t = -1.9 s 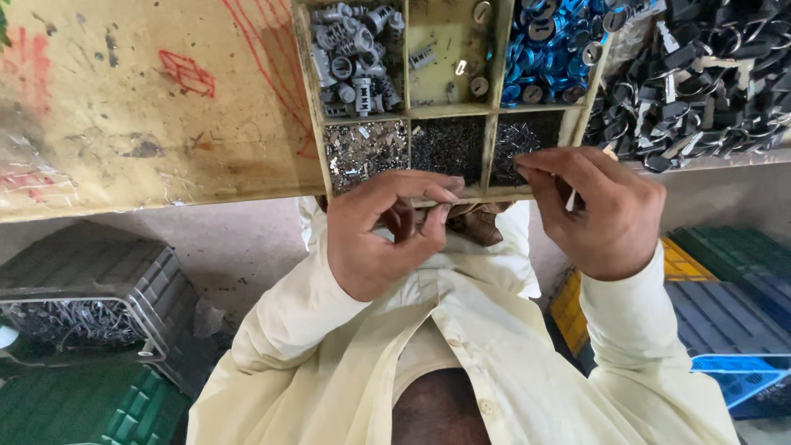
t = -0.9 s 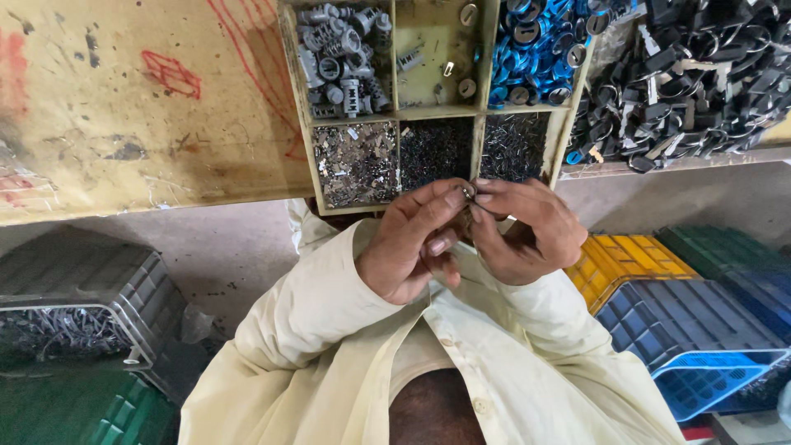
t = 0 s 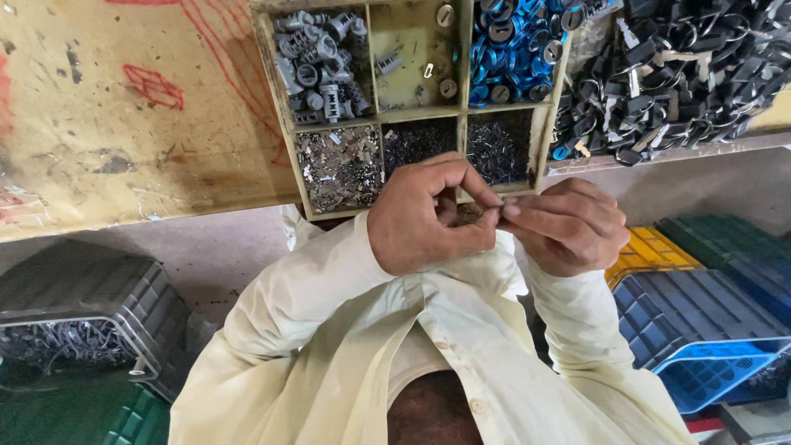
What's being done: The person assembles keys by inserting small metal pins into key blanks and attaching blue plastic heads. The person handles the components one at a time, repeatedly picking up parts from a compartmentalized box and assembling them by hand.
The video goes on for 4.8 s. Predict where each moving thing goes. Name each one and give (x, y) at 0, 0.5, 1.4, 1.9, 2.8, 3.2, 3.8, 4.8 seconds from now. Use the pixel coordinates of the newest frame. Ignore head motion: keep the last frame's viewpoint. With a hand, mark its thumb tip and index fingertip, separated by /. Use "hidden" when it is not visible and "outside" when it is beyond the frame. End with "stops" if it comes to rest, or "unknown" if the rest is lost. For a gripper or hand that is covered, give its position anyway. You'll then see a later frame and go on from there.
grey lock cylinder: hidden hidden (288, 41) (443, 224) (444, 200) (419, 219) (436, 228) (464, 249)
blue cap: hidden hidden hidden hidden hidden hidden (457, 219) (465, 263)
small metal shutter piece: (499, 209) (434, 213) (335, 206) (411, 233) hidden hidden hidden hidden
left hand: (491, 230)/(483, 214) (422, 230)/(421, 211) (329, 216)/(315, 200) (397, 236)/(391, 224) (423, 228)/(419, 202) (410, 235)/(425, 205) (422, 239)/(445, 219) (444, 284)/(464, 266)
right hand: (489, 220)/(521, 211) (518, 125)/(521, 113) (330, 68)/(307, 45) (447, 232)/(459, 188) (442, 195)/(453, 179) (467, 188)/(477, 176) (448, 228)/(482, 200) (476, 272)/(490, 251)

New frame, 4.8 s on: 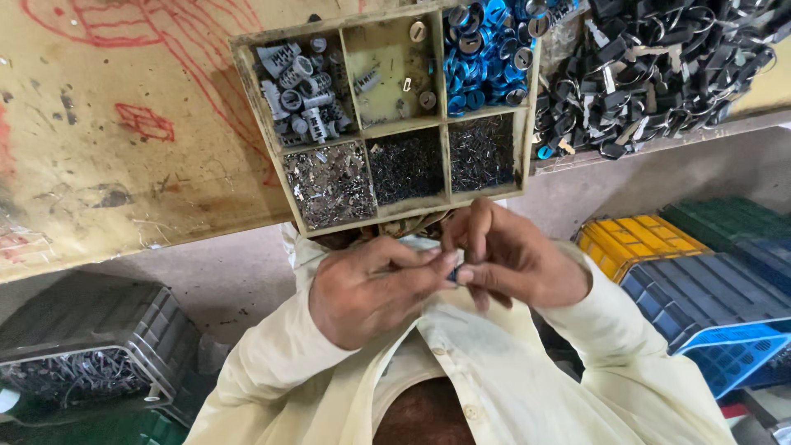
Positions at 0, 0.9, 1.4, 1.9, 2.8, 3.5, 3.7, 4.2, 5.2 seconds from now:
grey lock cylinder: (454, 260) (438, 233) hidden hidden hidden (609, 75) stops
blue cap: (455, 273) (453, 234) hidden hidden hidden (601, 87) stops
black-headed keys on a ring: hidden (636, 84) (483, 224) (589, 145) hidden hidden hidden hidden hidden
small metal shutter piece: hidden hidden hidden hidden (319, 223) (415, 221) (422, 217) (420, 218) (434, 226)
left hand: (436, 295)/(453, 277) (433, 247)/(450, 222) (432, 238)/(447, 213) (391, 254)/(386, 224) (338, 236)/(341, 223) (397, 234)/(399, 218) (403, 228)/(411, 211) (403, 225)/(409, 210) (421, 238)/(424, 223)
right hand: (468, 281)/(480, 259) (623, 117)/(656, 87) (465, 227)/(462, 194) (593, 158)/(597, 128) (417, 206)/(410, 191) (443, 221)/(449, 210) (443, 223)/(444, 221) (441, 213)/(435, 213) (489, 171)/(496, 168)

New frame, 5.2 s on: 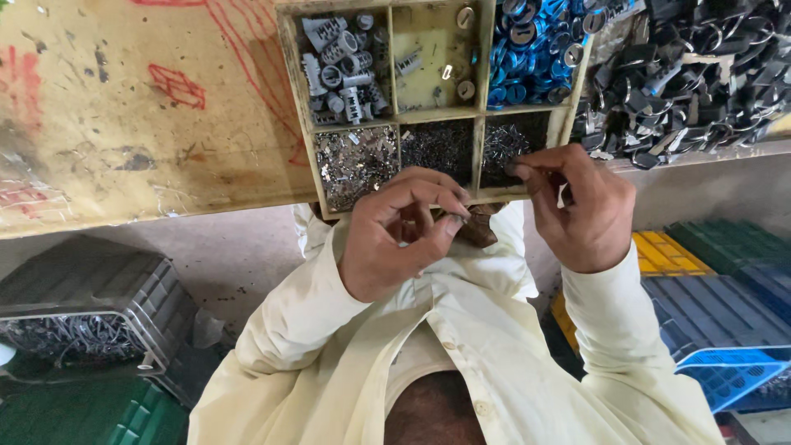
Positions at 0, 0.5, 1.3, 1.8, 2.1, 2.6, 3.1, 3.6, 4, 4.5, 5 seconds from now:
grey lock cylinder: (352, 104) (352, 104) (352, 104) (352, 104) (352, 104) (418, 196) (438, 212) (435, 216) (426, 214) (468, 249) (453, 199)
small metal shutter piece: (465, 218) (493, 194) (480, 195) (386, 236) (320, 218) (368, 210) hidden hidden hidden hidden hidden
left hand: (450, 228)/(455, 214) (480, 200)/(497, 200) (465, 202)/(484, 192) (381, 254)/(377, 232) (316, 227)/(332, 213) (348, 222)/(343, 208) (418, 226)/(394, 212) (423, 233)/(393, 213) (418, 233)/(393, 212) (446, 265)/(450, 216) (445, 233)/(457, 201)
right hand: (523, 166)/(532, 164) (502, 201)/(521, 202) (491, 197)/(508, 196) (416, 243)/(399, 237) (337, 240)/(311, 216) (406, 201)/(402, 175) (449, 216)/(428, 194) (437, 216)/(443, 204) (436, 213)/(436, 205) (454, 247)/(466, 245) (522, 100)/(540, 100)

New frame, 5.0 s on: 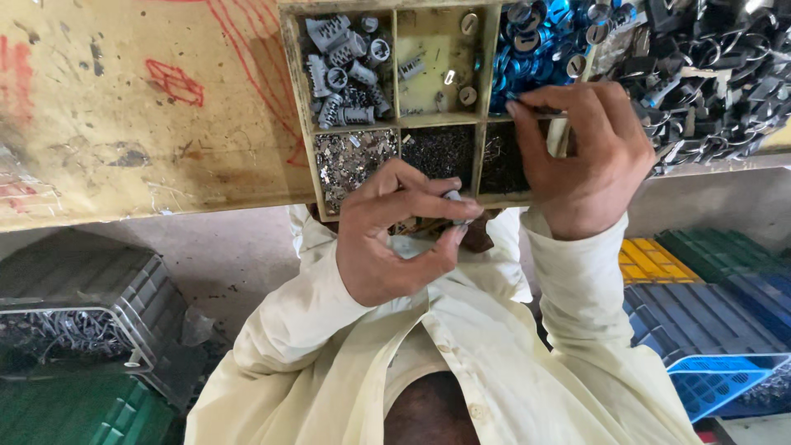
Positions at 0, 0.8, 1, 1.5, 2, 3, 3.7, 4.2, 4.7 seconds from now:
grey lock cylinder: (666, 87) (666, 87) (666, 87) (666, 87) (635, 119) (561, 194) hidden hidden hidden
grey lock cylinder: (455, 204) (465, 210) (451, 260) (481, 237) (486, 227) hidden hidden hidden hidden
blue cap: (654, 100) (654, 100) (654, 100) hidden hidden (533, 202) hidden hidden hidden
blue cap: (513, 100) (476, 210) (463, 267) (515, 238) (520, 229) hidden hidden hidden hidden
black-headed keys on a ring: hidden hidden hidden (655, 102) (669, 160) (462, 225) hidden hidden hidden
small metal shutter piece: hidden hidden hidden hidden hidden hidden hidden (366, 204) (380, 259)
left hand: (448, 239)/(461, 208) (463, 226)/(476, 189) (447, 279)/(466, 260) (500, 250)/(517, 223) (508, 238)/(527, 211) (432, 233)/(451, 212) (361, 203)/(355, 189) (356, 225)/(362, 207) (378, 259)/(385, 240)
right hand: (526, 106)/(545, 107) (492, 220)/(495, 203) (475, 266)/(477, 259) (654, 125)/(695, 107) (705, 166)/(711, 174) (473, 232)/(487, 214) (438, 191)/(440, 180) (445, 204)/(443, 186) (439, 209)/(439, 188)

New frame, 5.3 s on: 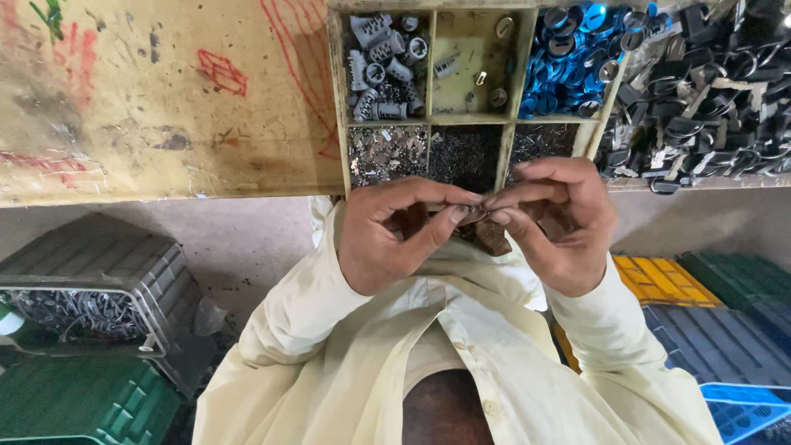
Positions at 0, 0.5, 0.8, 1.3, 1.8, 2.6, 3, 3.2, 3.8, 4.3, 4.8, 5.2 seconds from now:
small metal shutter piece: (477, 209) (474, 215) (476, 218) (466, 208) (473, 208) (505, 206) (501, 200) (486, 195) (388, 223) (438, 216) hidden hidden
left hand: (455, 218)/(467, 203) (456, 220)/(464, 206) (457, 226)/(466, 211) (456, 221)/(458, 202) (459, 211)/(468, 207) (489, 210)/(510, 209) (479, 205)/(502, 205) (470, 202)/(487, 200) (377, 224)/(384, 212) (422, 224)/(422, 207) (454, 226)/(440, 213) (467, 218)/(464, 196)
right hand: (503, 214)/(530, 171) (496, 220)/(512, 185) (499, 223)/(507, 185) (488, 219)/(496, 180) (526, 179)/(533, 169) (515, 211)/(531, 213) (511, 200)/(530, 203) (486, 201)/(505, 208) (412, 268)/(398, 225) (466, 214)/(486, 191) (487, 210)/(489, 196) (485, 196)/(496, 187)

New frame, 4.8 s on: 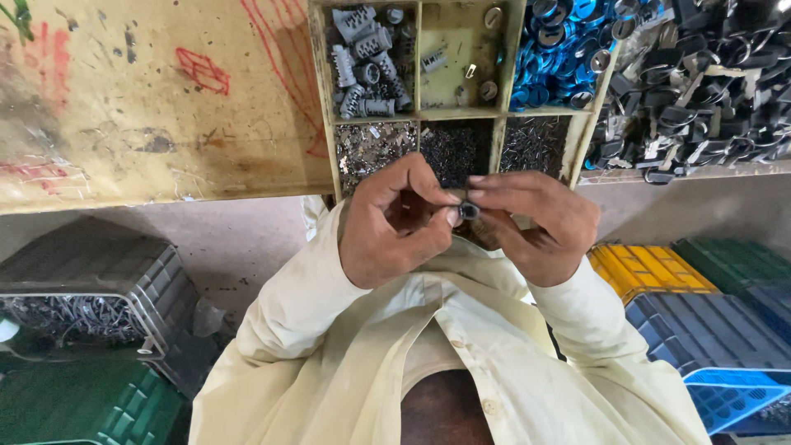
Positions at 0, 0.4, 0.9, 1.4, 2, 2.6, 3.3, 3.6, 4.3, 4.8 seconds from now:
grey lock cylinder: (468, 211) (471, 206) (458, 209) (502, 212) (481, 238) (500, 236) (479, 211) (469, 222) (624, 106) (627, 105)
blue cap: hidden hidden hidden (513, 205) (485, 245) (514, 241) (495, 215) (476, 222) (622, 123) (625, 121)
black-headed keys on a ring: hidden hidden hidden hidden hidden hidden (547, 220) (494, 226) (609, 138) (606, 148)
left hand: (449, 224)/(434, 211) (462, 215)/(458, 194) (449, 234)/(455, 211) (481, 237)/(503, 191) (467, 256)/(484, 241) (491, 252)/(503, 221) (474, 226)/(488, 202) (461, 234)/(466, 216) (391, 184)/(382, 176) (392, 196)/(376, 191)
right hand: (483, 206)/(484, 192) (480, 192)/(491, 183) (527, 148)/(544, 138) (527, 201)/(545, 185) (495, 243)/(500, 233) (632, 118)/(635, 84) (562, 218)/(574, 196) (493, 233)/(506, 218) (616, 133)/(621, 121) (462, 191)/(463, 179)

